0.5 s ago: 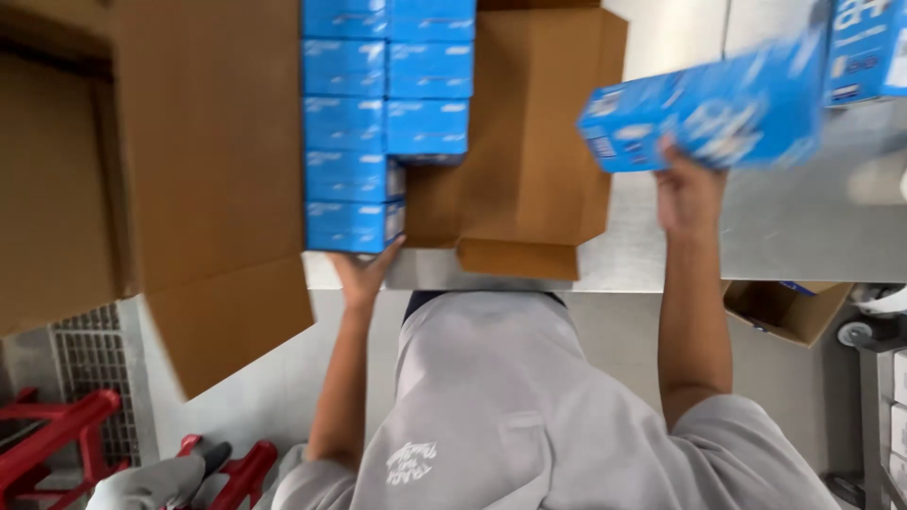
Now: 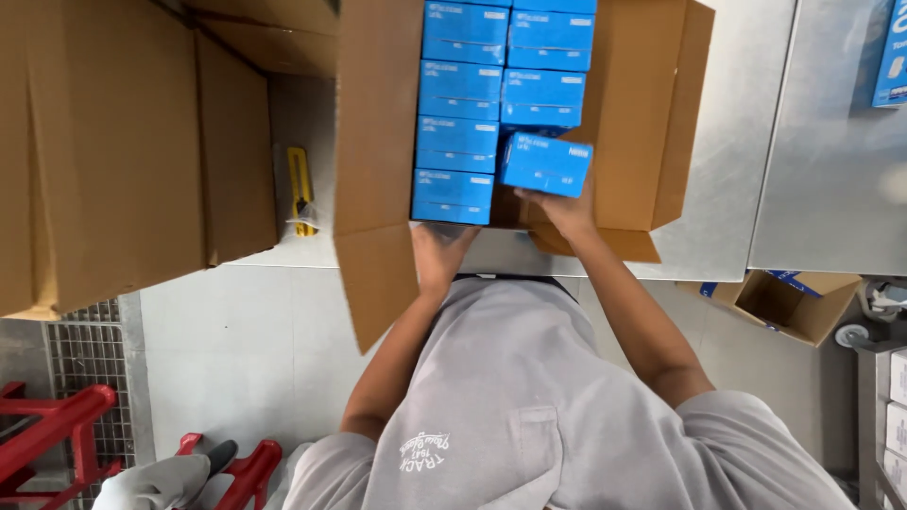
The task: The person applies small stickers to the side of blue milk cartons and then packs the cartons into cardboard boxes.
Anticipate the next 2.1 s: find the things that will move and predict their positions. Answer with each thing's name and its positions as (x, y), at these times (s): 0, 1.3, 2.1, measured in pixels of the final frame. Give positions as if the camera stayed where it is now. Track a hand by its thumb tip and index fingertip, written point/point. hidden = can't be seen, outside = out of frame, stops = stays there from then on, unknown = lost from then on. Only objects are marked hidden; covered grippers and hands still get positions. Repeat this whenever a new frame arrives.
blue milk carton: (546, 163) (686, 143) (686, 143)
blue milk carton: (893, 57) (880, 39) (691, 213)
left hand: (480, 223)/(452, 218) (484, 264)/(457, 247) (539, 211)/(500, 196)
right hand: (515, 191)/(549, 153) (846, 60)/outside (667, 200)/(677, 177)

